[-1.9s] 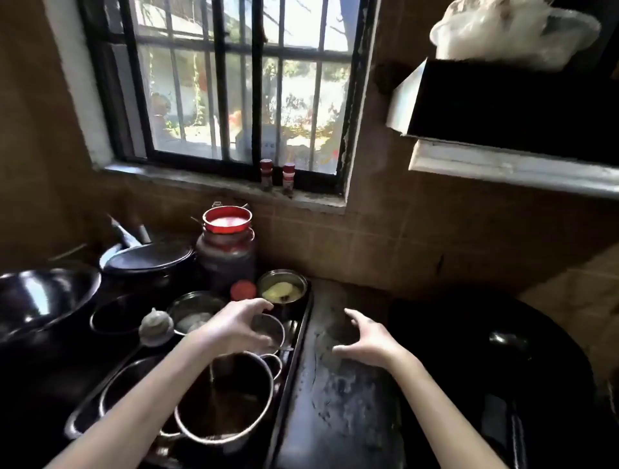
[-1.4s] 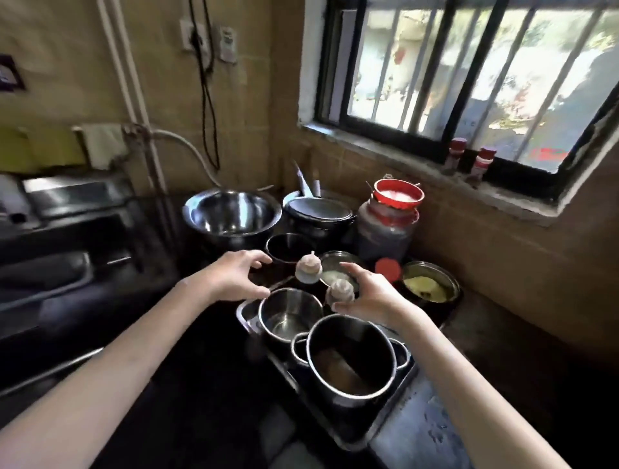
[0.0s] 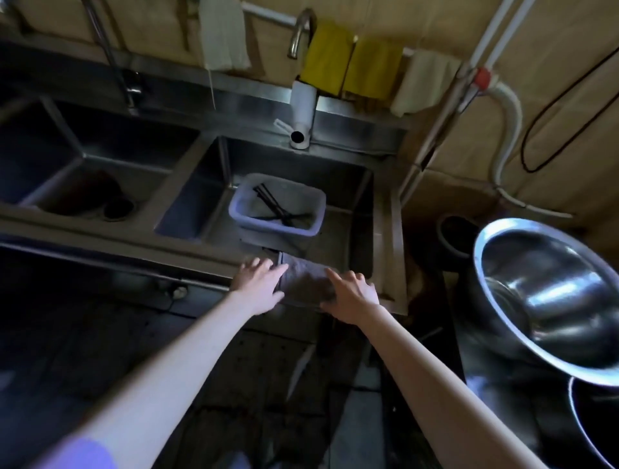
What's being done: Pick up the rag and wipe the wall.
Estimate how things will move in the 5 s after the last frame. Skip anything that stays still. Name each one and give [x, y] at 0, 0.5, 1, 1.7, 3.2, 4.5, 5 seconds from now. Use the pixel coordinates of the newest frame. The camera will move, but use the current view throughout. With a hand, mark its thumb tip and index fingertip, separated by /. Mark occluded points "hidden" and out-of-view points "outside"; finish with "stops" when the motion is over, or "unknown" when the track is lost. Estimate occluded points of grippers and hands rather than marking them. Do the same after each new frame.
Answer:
grey folded rag: [306, 281] [307, 278] [314, 279] [402, 315] hidden hidden hidden
left hand: [285, 289]/[286, 258] [290, 279]/[288, 271] [294, 281]/[304, 269] [375, 318]/[392, 297] unknown
right hand: [321, 302]/[328, 264] [319, 287]/[321, 277] [323, 292]/[327, 269] [404, 347]/[429, 307] unknown

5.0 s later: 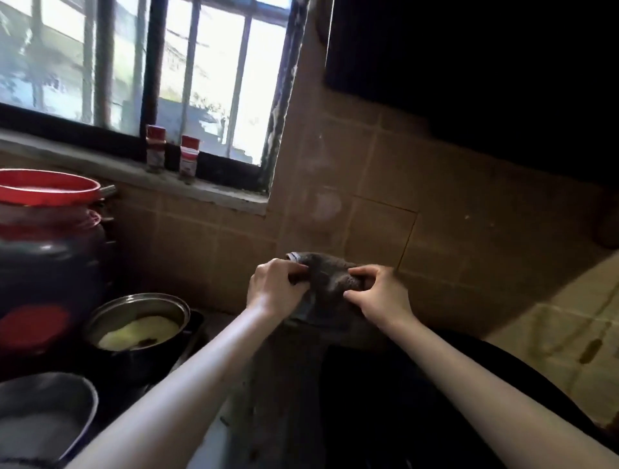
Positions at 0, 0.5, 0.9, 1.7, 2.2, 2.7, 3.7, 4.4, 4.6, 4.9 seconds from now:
grey folded rag: [325, 287] [352, 251] [359, 217] [350, 210] [348, 168] [310, 220] [302, 291] [330, 229] [334, 205] [344, 171]
left hand: [307, 279]/[310, 262] [339, 242]/[343, 228] [348, 214]/[351, 199] [335, 223]/[337, 187] [336, 174]/[341, 136] [299, 230]/[295, 197] [291, 308]/[287, 272] [321, 240]/[316, 204] [327, 217]/[321, 179] [336, 185]/[329, 142]
right hand: [345, 291]/[347, 269] [371, 251]/[372, 235] [382, 215]/[382, 201] [355, 234]/[367, 201] [350, 184]/[366, 148] [316, 246]/[326, 207] [305, 319]/[318, 280] [335, 250]/[347, 214] [341, 225]/[354, 187] [350, 186]/[361, 148]

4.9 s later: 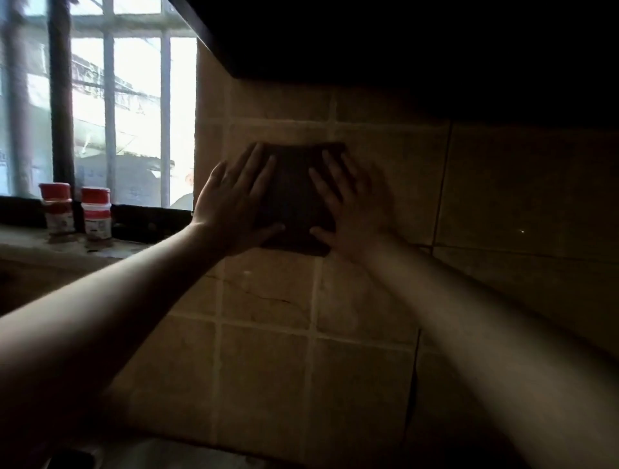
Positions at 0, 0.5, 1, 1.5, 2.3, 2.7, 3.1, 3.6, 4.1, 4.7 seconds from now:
grey folded rag: [295, 198] [350, 189] [451, 205] [402, 243] [361, 302] [366, 345] [341, 373] [338, 381] [436, 371] [470, 351]
left hand: [284, 223]/[266, 160] [339, 215]/[323, 142] [434, 229]/[427, 154] [389, 272]/[375, 200] [349, 330]/[331, 264] [351, 373]/[335, 307] [332, 400]/[312, 342] [334, 410]/[306, 352] [425, 401]/[404, 334] [457, 385]/[432, 311]
right hand: [309, 221]/[311, 159] [364, 213]/[372, 150] [463, 233]/[487, 165] [414, 282]/[433, 219] [374, 339]/[378, 280] [379, 379]/[394, 321] [358, 409]/[373, 348] [365, 418]/[361, 343] [453, 419]/[470, 335] [480, 407]/[508, 318]

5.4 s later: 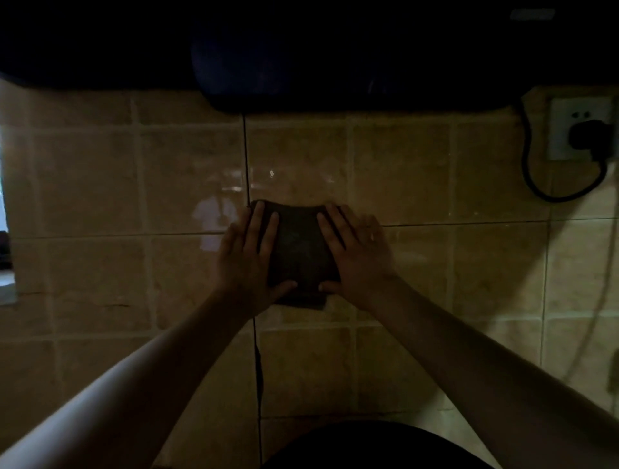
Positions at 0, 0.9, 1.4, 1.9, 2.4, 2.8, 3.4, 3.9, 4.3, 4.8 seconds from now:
grey folded rag: [299, 253] [332, 194] [327, 196] [323, 206] [343, 202] [375, 184] [433, 199] [392, 256] [372, 303] [398, 321]
left hand: [296, 277]/[267, 216] [329, 216]/[306, 144] [328, 221]/[303, 151] [326, 232]/[299, 162] [352, 225]/[314, 162] [390, 207]/[343, 147] [438, 223]/[415, 158] [402, 279]/[362, 228] [380, 327]/[340, 275] [404, 345]/[369, 289]
right hand: [313, 278]/[321, 205] [348, 221]/[360, 144] [343, 223]/[348, 161] [334, 235]/[340, 184] [358, 222]/[351, 165] [392, 206]/[383, 148] [447, 222]/[442, 172] [405, 283]/[406, 228] [386, 330]/[389, 274] [415, 348]/[418, 292]

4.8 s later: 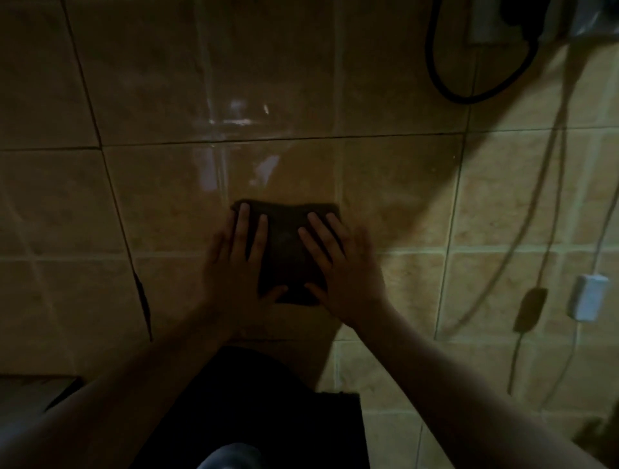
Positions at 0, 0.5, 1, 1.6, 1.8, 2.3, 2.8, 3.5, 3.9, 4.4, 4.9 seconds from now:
grey folded rag: [285, 251] [291, 245] [325, 193] [421, 177] [435, 176] [542, 156] outside outside [581, 205] [483, 240] [413, 266]
left hand: [288, 276]/[257, 217] [293, 276]/[260, 211] [329, 225]/[304, 139] [407, 214]/[388, 121] [426, 215]/[408, 122] [547, 192]/[551, 90] outside [617, 215]/outside [577, 233]/[585, 157] [481, 262]/[472, 198] [412, 285]/[389, 233]
right hand: [307, 281]/[309, 221] [315, 275]/[308, 215] [351, 228]/[342, 161] [436, 206]/[454, 128] [452, 207]/[461, 134] [556, 188]/[565, 116] outside [618, 213]/outside [582, 227]/[618, 159] [491, 257]/[513, 196] [424, 281]/[435, 227]

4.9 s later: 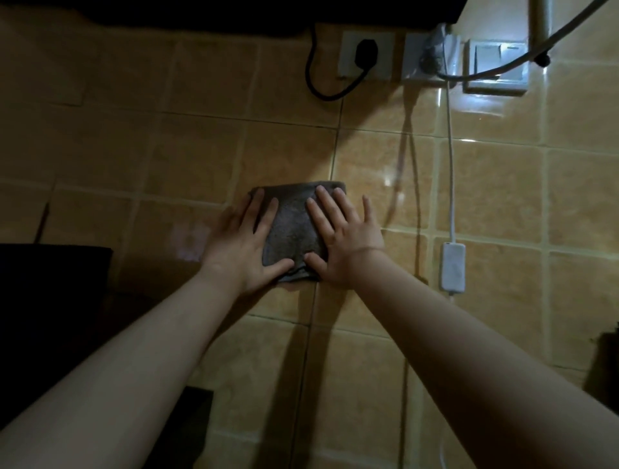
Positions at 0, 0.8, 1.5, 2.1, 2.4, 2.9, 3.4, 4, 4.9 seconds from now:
grey folded rag: [293, 231] [272, 289] [383, 279] [466, 282] [486, 305] [468, 323] [382, 335] [300, 359] [350, 421]
left hand: [293, 256]/[273, 193] [281, 312]/[249, 248] [386, 307]/[365, 229] [467, 312]/[450, 231] [480, 331]/[467, 250] [459, 351]/[445, 272] [377, 364]/[361, 286] [301, 385]/[274, 316] [357, 449]/[322, 371]
right hand: [303, 249]/[311, 192] [286, 309]/[292, 248] [396, 301]/[406, 242] [479, 319]/[486, 258] [495, 339]/[517, 278] [466, 353]/[493, 291] [385, 364]/[407, 299] [306, 385]/[325, 320] outside/[376, 383]

